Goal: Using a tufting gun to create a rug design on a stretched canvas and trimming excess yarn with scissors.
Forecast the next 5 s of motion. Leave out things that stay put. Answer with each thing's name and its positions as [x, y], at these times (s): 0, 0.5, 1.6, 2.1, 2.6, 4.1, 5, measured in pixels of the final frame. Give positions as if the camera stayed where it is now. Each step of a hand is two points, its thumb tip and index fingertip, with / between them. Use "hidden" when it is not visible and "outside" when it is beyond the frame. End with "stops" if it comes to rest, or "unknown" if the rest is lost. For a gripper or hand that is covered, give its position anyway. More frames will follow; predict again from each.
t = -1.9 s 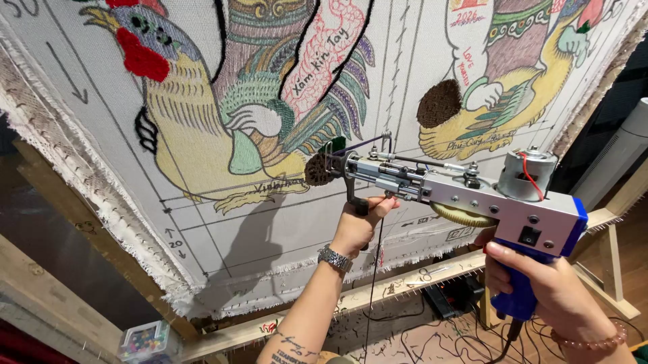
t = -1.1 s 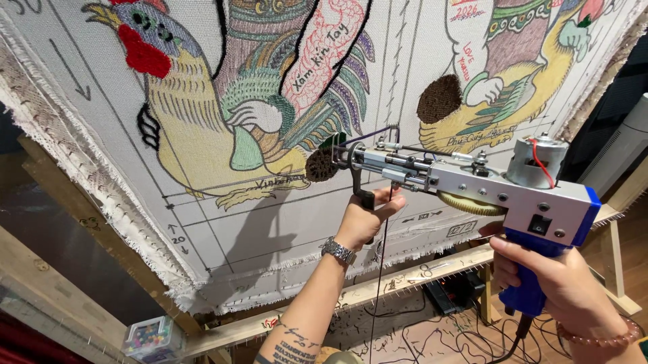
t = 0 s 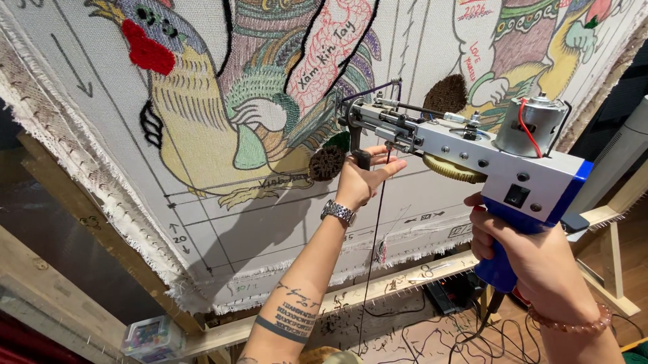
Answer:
blue and silver tufting gun: [481, 162] [479, 162] [432, 136] [418, 142] [412, 132] [490, 158] [457, 148]
left hand: [402, 161]/[389, 149] [403, 161]/[390, 149] [376, 141]/[370, 138] [369, 139]/[363, 136] [367, 132]/[364, 130] [403, 164]/[405, 170] [392, 151]/[391, 149]
right hand: [478, 211]/[468, 203] [477, 212]/[466, 205] [413, 177]/[401, 179] [395, 187]/[399, 188] [392, 179]/[394, 182] [488, 218]/[468, 198] [446, 203]/[440, 187]

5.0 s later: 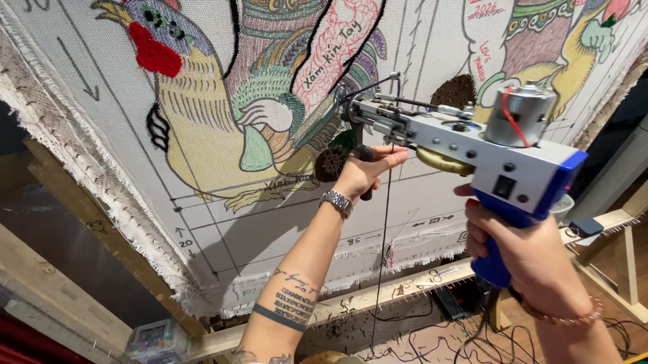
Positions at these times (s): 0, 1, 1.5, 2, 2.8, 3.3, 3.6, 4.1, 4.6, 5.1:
blue and silver tufting gun: [476, 152] [445, 132] [521, 163] [512, 164] [470, 154] [436, 141] [434, 135] [494, 145] [533, 164] [556, 168]
left hand: [405, 155]/[403, 153] [390, 135]/[388, 136] [429, 165]/[426, 168] [423, 167]/[427, 167] [405, 153]/[402, 156] [383, 142]/[376, 140] [383, 134]/[384, 137] [406, 152]/[413, 155] [430, 160]/[431, 168] [354, 114]/[341, 104]
right hand: [466, 211]/[459, 194] [435, 182]/[427, 178] [515, 227]/[496, 210] [513, 227]/[494, 215] [465, 209]/[454, 198] [426, 187]/[423, 183] [423, 185]/[418, 182] [488, 204]/[471, 188] [528, 226]/[504, 208] [546, 231]/[523, 213]

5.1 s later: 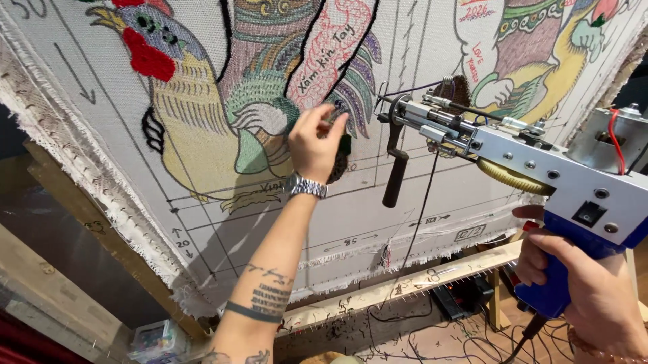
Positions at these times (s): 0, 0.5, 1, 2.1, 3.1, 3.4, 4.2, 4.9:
blue and silver tufting gun: [542, 169] [532, 178] [524, 176] [472, 155] [444, 134] [494, 153] [504, 164] [474, 156]
left hand: [345, 117]/[333, 107] [339, 107]/[338, 106] [395, 170]/[377, 156] [403, 158]/[403, 157] [386, 147]/[390, 139] [408, 156]/[410, 165] [420, 169]/[418, 174] [407, 161]/[406, 165]
right hand: [532, 232]/[510, 213] [525, 239]/[508, 221] [516, 236]/[495, 217] [463, 210]/[453, 197] [430, 182]/[427, 178] [489, 210]/[470, 192] [509, 226]/[487, 208] [468, 212]/[456, 198]

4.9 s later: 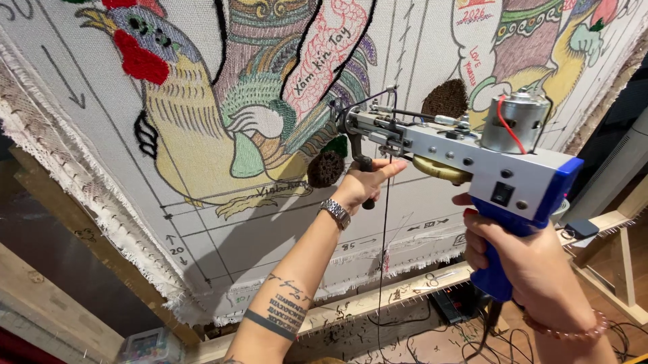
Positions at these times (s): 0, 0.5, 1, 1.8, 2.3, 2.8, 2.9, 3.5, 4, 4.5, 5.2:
blue and silver tufting gun: [474, 160] [435, 152] [433, 145] [530, 176] [566, 180] [558, 183] [553, 182] [499, 173] [478, 165] [436, 153] [449, 151]
left hand: [405, 165]/[404, 169] [383, 150]/[378, 154] [385, 141]/[382, 149] [427, 173]/[428, 173] [348, 119]/[336, 110] [346, 133]/[343, 134] [360, 147]/[354, 147] [408, 176]/[413, 174] [405, 166]/[406, 164] [385, 151]/[386, 151] [393, 146]/[391, 150]
right hand: [469, 218]/[456, 203] [423, 202]/[421, 197] [424, 193]/[422, 189] [525, 232]/[506, 213] [560, 242]/[532, 222] [554, 247]/[523, 224] [549, 246]/[522, 225] [502, 235]/[480, 218] [472, 224]/[462, 210] [426, 202]/[423, 198] [441, 197]/[438, 184]

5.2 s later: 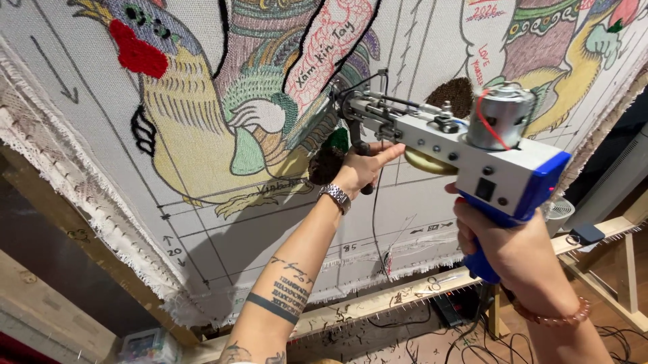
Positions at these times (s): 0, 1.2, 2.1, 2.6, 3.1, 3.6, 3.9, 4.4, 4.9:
blue and silver tufting gun: [463, 155] [596, 194] [586, 213] [567, 218] [574, 222] [571, 224] [569, 231] [570, 236] [587, 241]
left hand: [402, 148]/[400, 152] [351, 118]/[345, 103] [363, 108]/[342, 63] [340, 101]/[340, 82] [348, 105]/[350, 112] [356, 128]/[345, 121] [357, 121]/[349, 84] [358, 144]/[367, 111] [385, 194]/[381, 157]
right hand: [456, 205]/[452, 190] [584, 264]/[553, 237] [580, 281]/[555, 254] [566, 285]/[561, 280] [571, 294]/[572, 297] [569, 295]/[570, 296] [566, 300]/[566, 302] [568, 308]/[567, 311] [587, 318]/[575, 305]

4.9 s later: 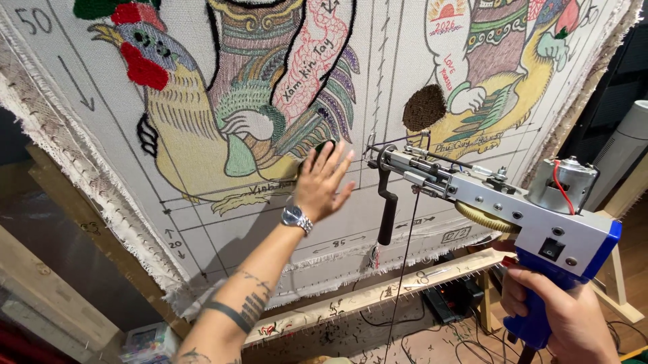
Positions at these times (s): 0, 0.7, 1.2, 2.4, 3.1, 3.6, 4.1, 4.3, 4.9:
blue and silver tufting gun: [509, 208] [506, 209] [488, 198] [431, 166] [392, 170] [394, 165] [395, 158] [411, 164] [472, 179]
left hand: [358, 183]/[353, 151] [412, 201]/[418, 201] [402, 191]/[402, 188] [377, 161]/[372, 160] [361, 156]/[354, 162] [360, 153]/[354, 151] [359, 148]/[356, 146] [367, 154]/[364, 159] [395, 176]/[402, 177]
right hand: [509, 269]/[503, 261] [504, 266]/[498, 264] [484, 254]/[485, 252] [418, 215]/[413, 200] [379, 208]/[376, 198] [381, 204]/[379, 199] [380, 198]/[376, 195] [394, 207]/[394, 191] [463, 232]/[447, 212]

